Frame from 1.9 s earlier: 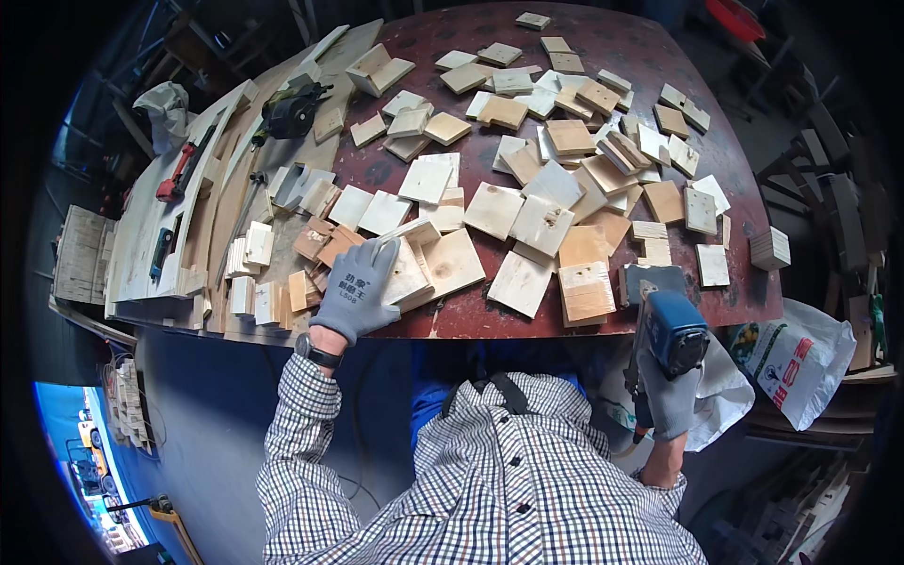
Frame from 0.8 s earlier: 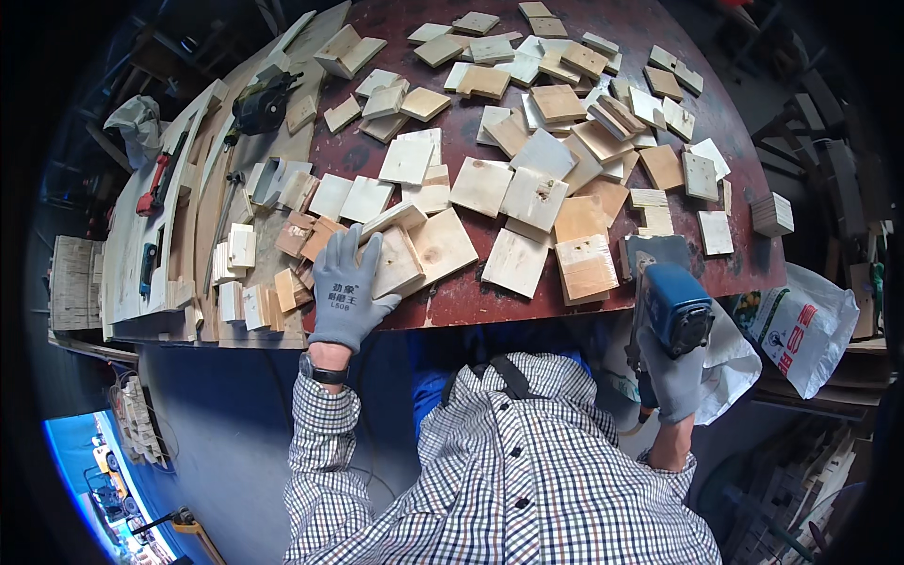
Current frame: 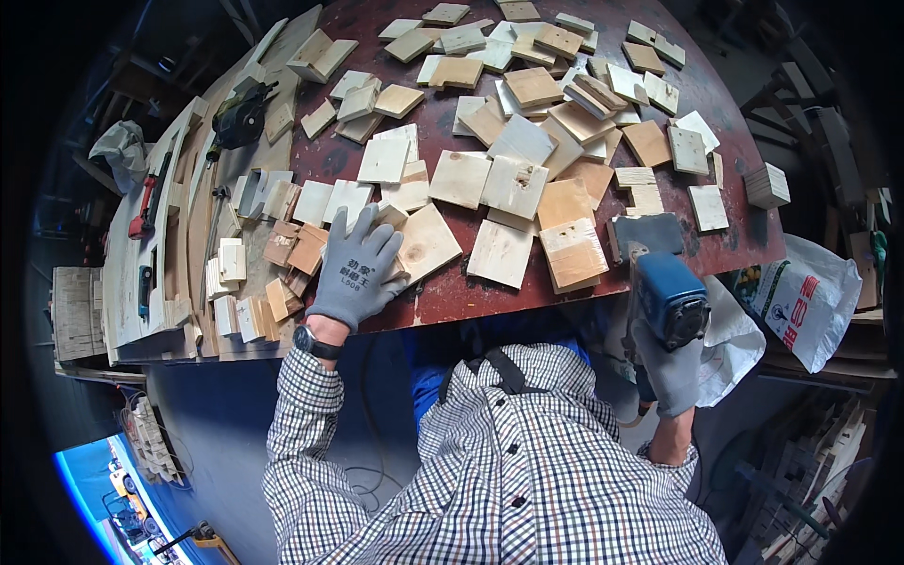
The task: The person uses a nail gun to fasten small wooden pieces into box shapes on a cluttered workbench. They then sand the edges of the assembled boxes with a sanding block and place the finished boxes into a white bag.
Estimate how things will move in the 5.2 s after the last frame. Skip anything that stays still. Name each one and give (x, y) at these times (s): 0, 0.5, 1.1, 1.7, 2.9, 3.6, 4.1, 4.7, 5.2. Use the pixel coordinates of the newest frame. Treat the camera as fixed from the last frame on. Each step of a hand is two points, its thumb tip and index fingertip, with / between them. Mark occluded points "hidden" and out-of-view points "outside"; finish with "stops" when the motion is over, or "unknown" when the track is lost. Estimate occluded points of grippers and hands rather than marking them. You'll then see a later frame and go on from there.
blue pneumatic nail gun: (667, 304) (673, 307) (486, 240) (435, 222) (430, 222) (398, 227) (393, 226) (391, 220) (385, 232)
left hand: (403, 281)/(396, 244) (396, 282)/(357, 212) (403, 285)/(346, 266) (398, 293)/(355, 279) (408, 285)/(357, 271) stops
right hand: (639, 324)/(643, 310) (643, 332)/(655, 308) (469, 275)/(480, 264) (420, 253)/(437, 257) (419, 254)/(435, 254) (398, 265)/(415, 264) (398, 262)/(416, 257) (392, 256)/(399, 234) (390, 269)/(404, 258)

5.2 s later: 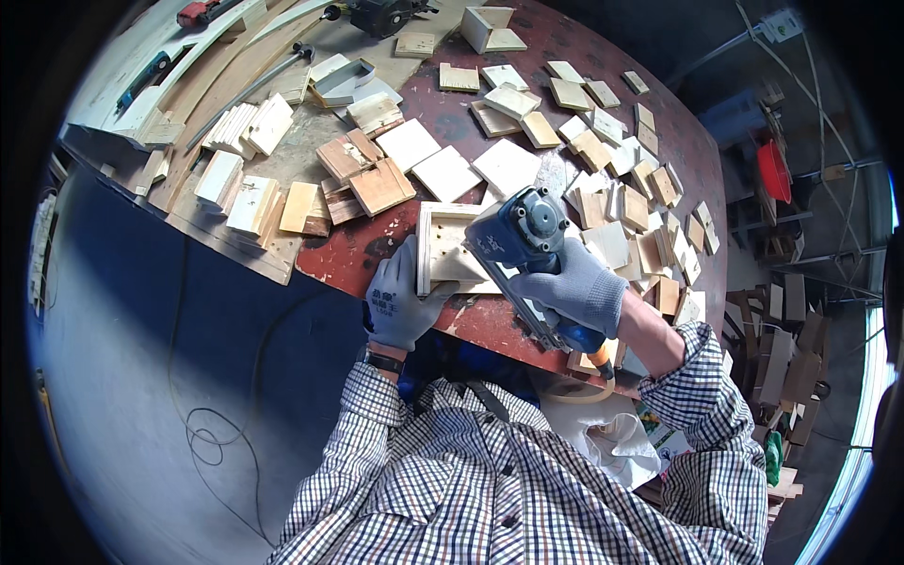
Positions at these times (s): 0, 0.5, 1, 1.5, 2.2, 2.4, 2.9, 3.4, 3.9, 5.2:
blue pneumatic nail gun: (523, 249) (510, 273) (513, 275) (505, 266) (648, 429) (632, 440) (630, 426) (627, 414) (624, 413) (628, 387)
orange-brown plywood square with a pale strip: (599, 347) (599, 347) (599, 347) (599, 347) (599, 347) (598, 347) (586, 343) (460, 245) stops
left hand: (457, 286)/(415, 236) (451, 286)/(414, 234) (453, 289)/(412, 238) (456, 285)/(413, 236) (539, 350)/(565, 328) (567, 366)/(600, 327) (552, 363)/(590, 317) (430, 275)/(443, 222) (446, 273)/(428, 215) (458, 282)/(404, 222)
right hand: (517, 286)/(512, 278) (507, 308)/(506, 304) (504, 309)/(503, 305) (503, 306)/(504, 303) (622, 436)/(632, 427) (608, 443)/(621, 435) (603, 433)/(610, 423) (604, 424)/(614, 411) (599, 425)/(610, 410) (596, 418)/(601, 395)

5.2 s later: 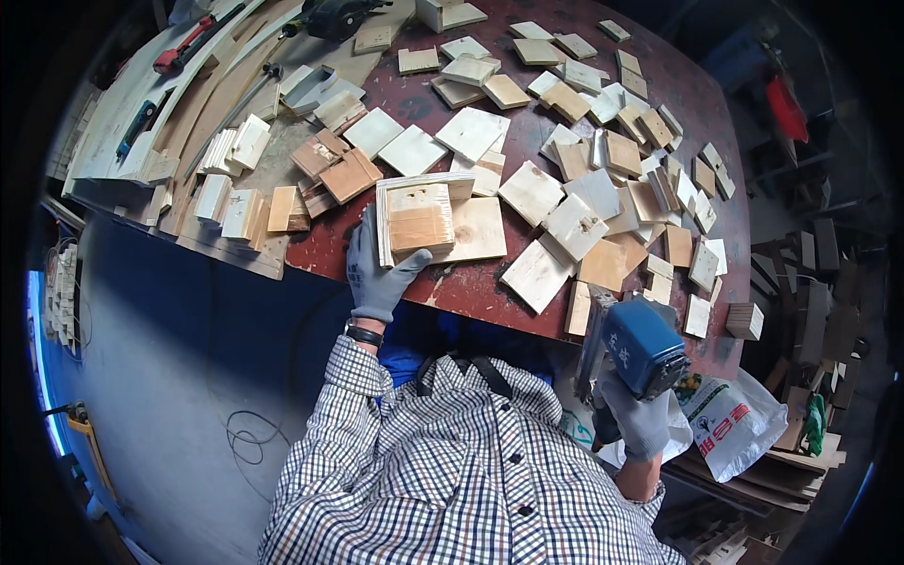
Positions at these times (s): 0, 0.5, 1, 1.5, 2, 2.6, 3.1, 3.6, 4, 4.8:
blue pneumatic nail gun: (636, 350) (525, 221) (466, 187) (469, 192) (441, 225) (464, 232) (666, 292) (721, 309) (704, 310) (709, 335)
left hand: (435, 255)/(377, 207) (441, 252)/(387, 213) (450, 257)/(395, 214) (449, 250)/(395, 210) (442, 246)/(392, 206) (449, 251)/(395, 211) (413, 243)/(371, 214) (395, 241)/(363, 218) (385, 246)/(357, 227) (414, 285)/(376, 241)
right hand: (600, 388)/(607, 362) (519, 257)/(518, 233) (475, 224)/(476, 209) (486, 228)/(485, 214) (458, 257)/(464, 246) (476, 266)/(483, 260) (636, 307)/(645, 272) (697, 317)/(730, 320) (678, 312)/(709, 312) (551, 282)/(556, 253)

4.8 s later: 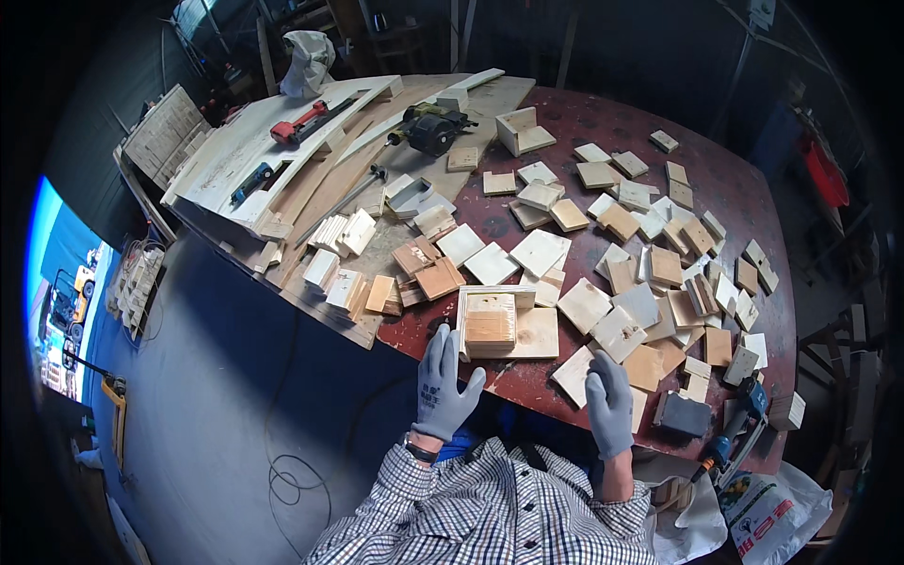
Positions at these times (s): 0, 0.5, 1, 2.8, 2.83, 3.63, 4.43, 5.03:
layered block of plywood squares: (490, 329) (492, 328) (494, 334) (467, 410) (468, 411) (477, 396) (491, 421) (496, 420)
orange-brown plywood square with a pale strip: (489, 319) (491, 321) (492, 328) (458, 443) (459, 444) (469, 427) (496, 389) (500, 391)
left hand: (479, 371)/(453, 332) (475, 372)/(460, 335) (474, 371)/(454, 334) (415, 398)/(445, 350) (416, 396)/(445, 350) (437, 410)/(456, 348) (466, 485)/(460, 360) (488, 489)/(466, 356)
right hand: (590, 378)/(598, 354) (498, 338)/(522, 316) (512, 334)/(513, 329) (471, 452)/(504, 358) (472, 452)/(503, 360) (473, 451)/(511, 357) (480, 451)/(524, 379) (494, 466)/(526, 377)

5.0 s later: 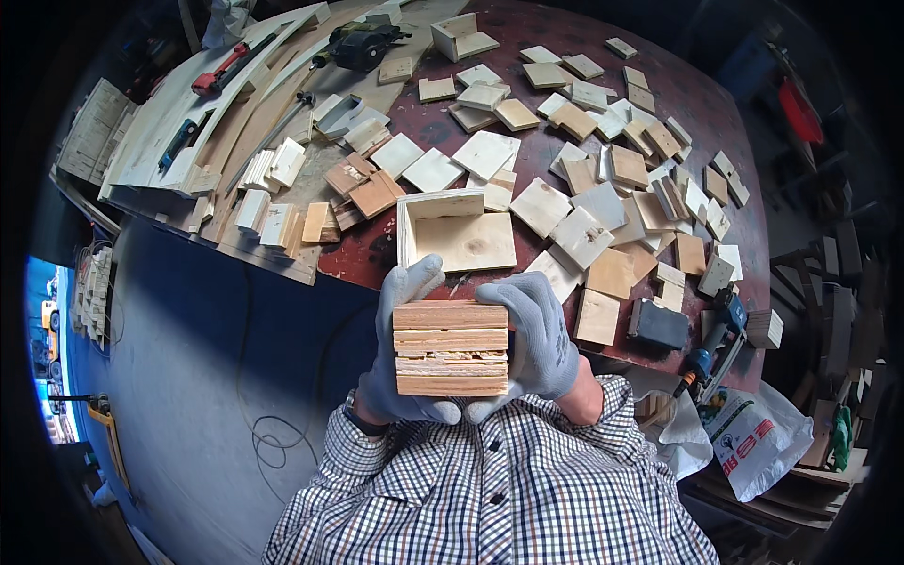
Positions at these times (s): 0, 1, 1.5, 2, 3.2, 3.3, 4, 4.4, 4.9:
layered block of plywood squares: (451, 347) (463, 348) (424, 294) (409, 277) (408, 307) (413, 320) (453, 339) (460, 309) (443, 305)
orange-brown plywood square with a pale strip: (451, 311) (464, 314) (450, 268) (434, 260) (401, 274) (405, 285) (434, 278) (450, 275) (431, 275)
dark gray sanding block: (658, 325) (658, 325) (658, 325) (658, 325) (652, 327) (650, 333) (497, 316) (514, 258) (524, 232)
left hand: (456, 429)/(407, 274) (485, 405)/(442, 284) (376, 304)/(416, 273) (355, 275)/(414, 253) (417, 370)/(361, 263) (444, 381)/(378, 270) (489, 332)/(448, 269) (474, 327)/(430, 272) (452, 327)/(425, 291)
right hand: (460, 399)/(481, 290) (475, 419)/(499, 288) (526, 329)/(558, 252) (689, 328)/(692, 315) (650, 355)/(665, 311) (650, 357)/(668, 319) (492, 367)/(512, 283) (496, 304)/(520, 233) (504, 275)/(530, 210)

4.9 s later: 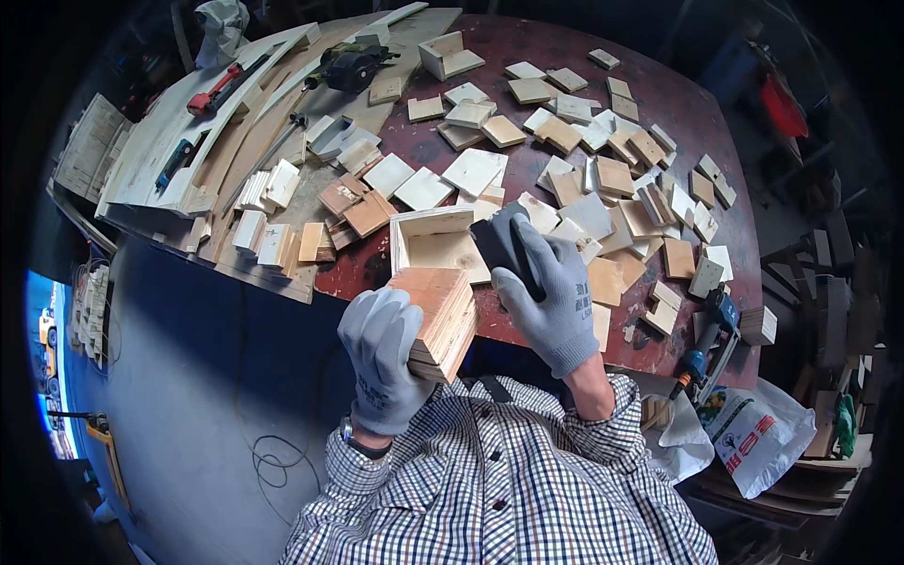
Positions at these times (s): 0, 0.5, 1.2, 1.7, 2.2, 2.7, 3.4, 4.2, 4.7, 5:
layered block of plywood squares: (435, 322) (419, 341) (402, 307) (387, 306) (384, 322) (383, 333) (333, 304) (393, 317) (388, 321) (392, 328)
orange-brown plywood square with a pale strip: (422, 294) (396, 285) hidden hidden hidden hidden hidden (393, 317) (388, 321) (392, 328)
dark gray sanding block: (508, 249) (455, 296) (454, 281) (440, 283) (445, 316) (427, 292) (441, 366) (423, 265) (493, 260) (435, 297)
left hand: (444, 343)/(418, 308) (432, 343)/(407, 307) (435, 331)/(359, 282) (429, 330)/(348, 284) (380, 356)/(377, 293) (338, 338)/(382, 296) (311, 310)/(360, 278) (362, 307)/(385, 281) (354, 306)/(377, 294) (376, 312)/(372, 292)
right hand: (492, 290)/(515, 228) (453, 342)/(465, 264) (443, 339)/(451, 269) (447, 333)/(450, 269) (448, 361)/(454, 273) (435, 344)/(433, 262) (479, 404)/(452, 321) (446, 333)/(440, 239) (504, 302)/(505, 242) (455, 336)/(436, 279)

